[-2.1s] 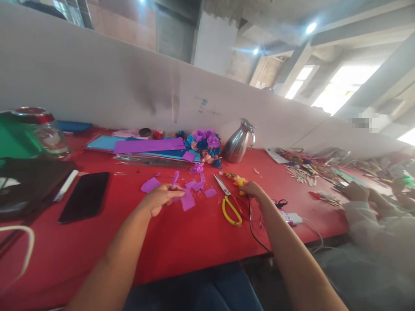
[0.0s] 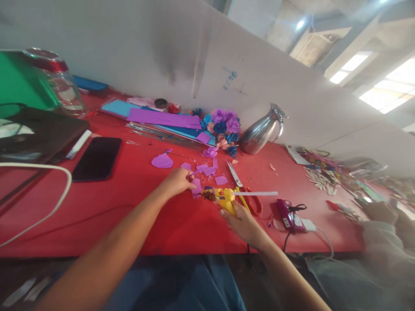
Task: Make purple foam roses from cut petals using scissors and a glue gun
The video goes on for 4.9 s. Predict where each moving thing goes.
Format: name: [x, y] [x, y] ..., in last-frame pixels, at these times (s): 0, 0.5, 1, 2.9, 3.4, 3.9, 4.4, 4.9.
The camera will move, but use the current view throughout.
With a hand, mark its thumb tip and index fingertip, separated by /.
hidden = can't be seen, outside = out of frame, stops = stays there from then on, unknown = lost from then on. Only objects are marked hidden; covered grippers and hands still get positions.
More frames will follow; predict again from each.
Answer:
yellow glue gun: [225, 198] [230, 197] [235, 196] [261, 175] stops
purple rose bud on stem: [191, 175] [191, 175] [192, 175] [191, 153] [201, 153] [203, 158] [203, 160] [202, 156]
purple foam petal: [196, 187] [196, 188] [197, 189] [203, 163] [218, 157] [212, 159] stops
left hand: [193, 188]/[190, 185] [192, 188]/[190, 185] [193, 188]/[189, 184] [194, 162]/[195, 160] [200, 162]/[196, 164] [202, 169]/[196, 168] stops
right hand: [218, 210]/[217, 208] [221, 210]/[221, 207] [227, 207]/[226, 207] [206, 162]/[208, 171] [222, 155]/[219, 163] [216, 156]/[212, 168] stops

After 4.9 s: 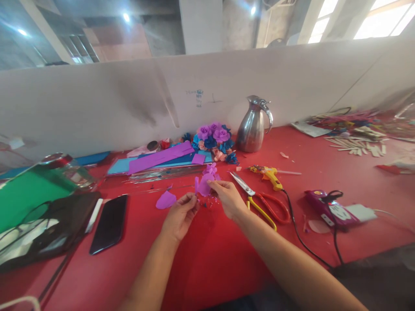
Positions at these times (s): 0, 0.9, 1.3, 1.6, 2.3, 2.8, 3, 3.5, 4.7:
right hand: [207, 181]/[209, 192] [206, 184]/[207, 195] [205, 185]/[205, 195] [204, 186]/[203, 195] [205, 193]/[199, 196] [207, 196]/[202, 198] [204, 199]/[200, 199] [199, 197]/[195, 196] [202, 193]/[201, 198]

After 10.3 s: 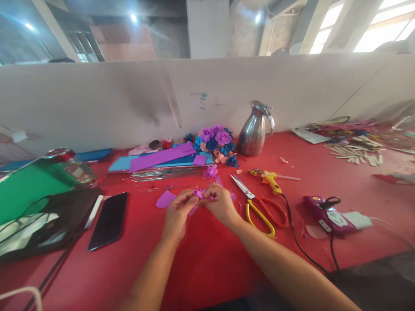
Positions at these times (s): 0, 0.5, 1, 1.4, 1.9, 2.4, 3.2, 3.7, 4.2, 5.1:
purple rose bud on stem: [198, 194] [187, 191] [189, 192] [192, 191] [189, 187] [196, 190] [199, 192] [204, 190] [207, 194] [201, 188]
left hand: [199, 197]/[199, 197] [194, 194]/[193, 193] [199, 199]/[199, 195] [198, 197]/[199, 195] [194, 195]/[196, 191] [198, 197]/[201, 195] [202, 198]/[206, 197] [202, 199]/[204, 206] [206, 202]/[208, 209] [201, 196]/[202, 205]
right hand: [197, 198]/[204, 201] [194, 201]/[194, 202] [198, 197]/[194, 200] [198, 200]/[196, 206] [204, 194]/[200, 194] [200, 196]/[200, 197] [208, 191]/[203, 188] [209, 187]/[205, 189] [208, 189]/[203, 193] [200, 196]/[200, 193]

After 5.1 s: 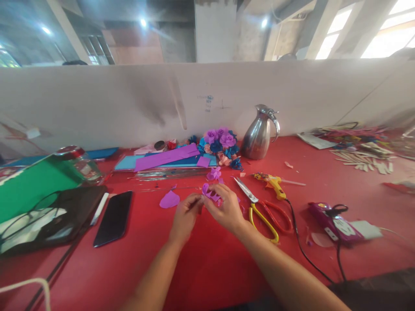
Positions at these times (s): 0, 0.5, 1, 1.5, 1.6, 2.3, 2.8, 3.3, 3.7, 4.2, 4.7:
purple rose bud on stem: [205, 189] [206, 190] [206, 190] [195, 186] [193, 186] [195, 189] [170, 178] [179, 180] [183, 179] [187, 189] [178, 186]
purple foam petal: [195, 208] [195, 208] [195, 208] [195, 208] [195, 208] [195, 208] [195, 208] [195, 208] [195, 208] [192, 206] [196, 199]
left hand: [205, 198]/[206, 206] [207, 200]/[206, 210] [207, 200]/[206, 208] [200, 196]/[202, 198] [198, 196]/[199, 195] [201, 198]/[203, 198] [179, 189]/[177, 190] [185, 191]/[183, 192] [186, 190]/[184, 190] [185, 200]/[186, 201] [196, 198]/[195, 189]
right hand: [205, 197]/[205, 194] [204, 196]/[206, 197] [203, 195]/[206, 201] [199, 199]/[202, 189] [197, 203]/[200, 194] [202, 203]/[197, 206] [222, 186]/[215, 185] [198, 209]/[196, 206] [220, 188]/[217, 188] [213, 202]/[207, 205] [200, 205]/[199, 193]

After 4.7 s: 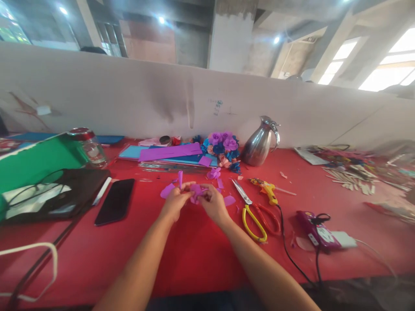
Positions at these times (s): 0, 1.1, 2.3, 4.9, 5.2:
yellow glue gun: [268, 188] hidden [225, 211] hidden [272, 190]
purple rose bud on stem: [180, 179] [176, 184] [189, 186] [192, 187] [188, 183]
purple foam petal: [196, 193] [189, 199] [193, 212] [195, 208] [197, 203]
left hand: [196, 192]/[195, 183] [192, 194]/[183, 193] [197, 205]/[194, 204] [197, 205]/[195, 202] [198, 200]/[195, 195]

